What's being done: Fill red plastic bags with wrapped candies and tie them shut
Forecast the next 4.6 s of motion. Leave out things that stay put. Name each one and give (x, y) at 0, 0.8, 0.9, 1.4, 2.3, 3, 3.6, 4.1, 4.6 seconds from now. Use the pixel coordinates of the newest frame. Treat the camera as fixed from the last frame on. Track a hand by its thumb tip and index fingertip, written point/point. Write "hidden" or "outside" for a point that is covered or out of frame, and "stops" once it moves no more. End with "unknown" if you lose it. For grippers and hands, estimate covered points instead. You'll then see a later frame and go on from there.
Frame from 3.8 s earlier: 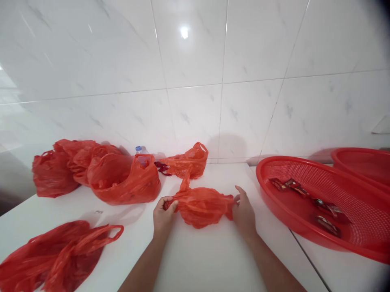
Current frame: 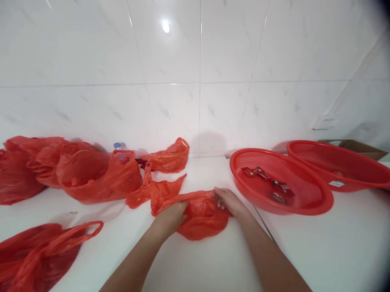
red plastic bag: (201, 216) (195, 208) (195, 208) (202, 209) (200, 212) (200, 212) (200, 212) (201, 212) (204, 212)
red plastic colander basket: (280, 182) (280, 182) (280, 182) (273, 182) (294, 209) (288, 216) stops
handful of wrapped candies: (259, 174) (259, 174) (259, 174) (259, 174) (259, 174) (288, 231) (294, 234) (300, 229) (255, 185)
left hand: (187, 211)/(186, 207) (180, 208)/(176, 199) (177, 203)/(167, 192) (171, 202)/(164, 195) (169, 202)/(166, 199) (170, 202)/(167, 198) (170, 203)/(168, 199) (170, 203)/(168, 199) (172, 203)/(171, 200)
right hand: (212, 189)/(211, 198) (224, 185)/(220, 184) (222, 187)/(219, 185) (261, 209)/(260, 201) (290, 243)/(282, 233) (302, 251)/(282, 223) (304, 247)/(296, 234) (312, 235)/(303, 236) (257, 189)/(250, 189)

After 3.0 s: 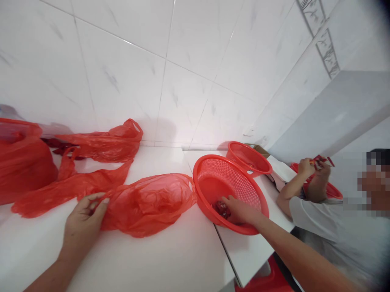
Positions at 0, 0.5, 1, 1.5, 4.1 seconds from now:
handful of wrapped candies: (222, 209) (225, 211) (229, 207) (205, 176) (148, 217)
right hand: (229, 221)/(219, 204) (230, 219)/(227, 210) (236, 209)/(231, 211) (208, 179)/(202, 179) unknown

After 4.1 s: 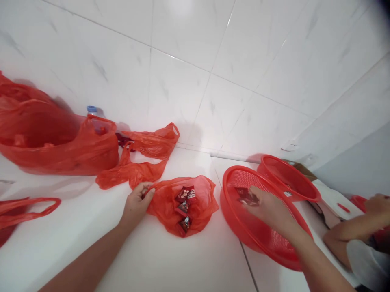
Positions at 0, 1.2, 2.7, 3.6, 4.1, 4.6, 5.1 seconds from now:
red plastic bag: (183, 207) (181, 206) (183, 207) (192, 210) (183, 200) (181, 199) (180, 189)
left hand: (155, 189)/(153, 187) (154, 190)/(154, 187) (158, 192)/(155, 184) (165, 128)/(154, 105) (135, 205)/(125, 166) (175, 205)/(171, 176) (166, 172)/(169, 172)

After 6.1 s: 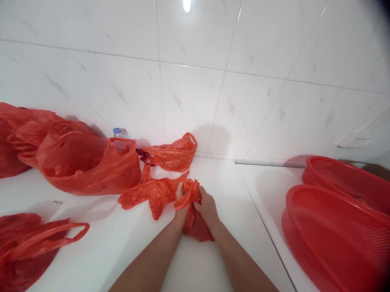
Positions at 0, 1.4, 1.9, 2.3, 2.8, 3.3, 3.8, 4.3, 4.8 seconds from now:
red plastic bag: (195, 216) (205, 219) (207, 218) (207, 221) (207, 219) (207, 220) (206, 218) (208, 218) (211, 204)
left hand: (191, 188)/(187, 192) (206, 196)/(202, 190) (204, 198)/(204, 182) (213, 205)/(205, 182) (199, 187)/(201, 193) (196, 187)/(198, 188) (198, 188)/(200, 185) (202, 190)/(204, 186) (183, 186)/(188, 189)
right hand: (195, 202)/(197, 198) (206, 188)/(203, 189) (211, 184)/(208, 190) (206, 185)/(204, 187) (213, 185)/(201, 187) (203, 200)/(200, 183) (205, 194)/(204, 193) (208, 194)/(206, 187) (238, 185)/(241, 181)

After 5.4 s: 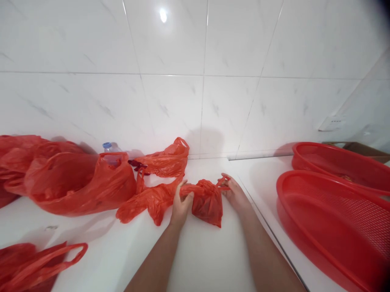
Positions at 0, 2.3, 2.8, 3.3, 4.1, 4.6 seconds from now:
red plastic bag: (207, 204) outside outside outside stops
red plastic bag: (151, 200) (151, 200) (151, 200) (151, 200) (176, 197) (183, 187)
left hand: (191, 192)/(187, 181) outside (7, 291)/outside (82, 254)/(84, 230) (176, 214)/(182, 207) (168, 209)/(164, 203)

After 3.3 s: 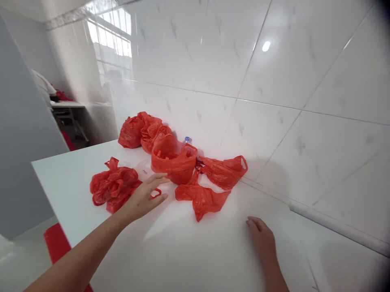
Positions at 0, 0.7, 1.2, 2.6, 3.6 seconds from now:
red plastic bag: (202, 199) (223, 204) (231, 200) (228, 225) (229, 227)
left hand: (166, 194)/(170, 182) (217, 217)/(223, 215) (211, 208)/(209, 202) (218, 209)/(214, 210) (217, 211)/(219, 216)
right hand: (249, 221)/(248, 219) (236, 218)/(234, 221) (264, 224)/(270, 223) (240, 218)/(237, 217) (265, 221)/(267, 215)

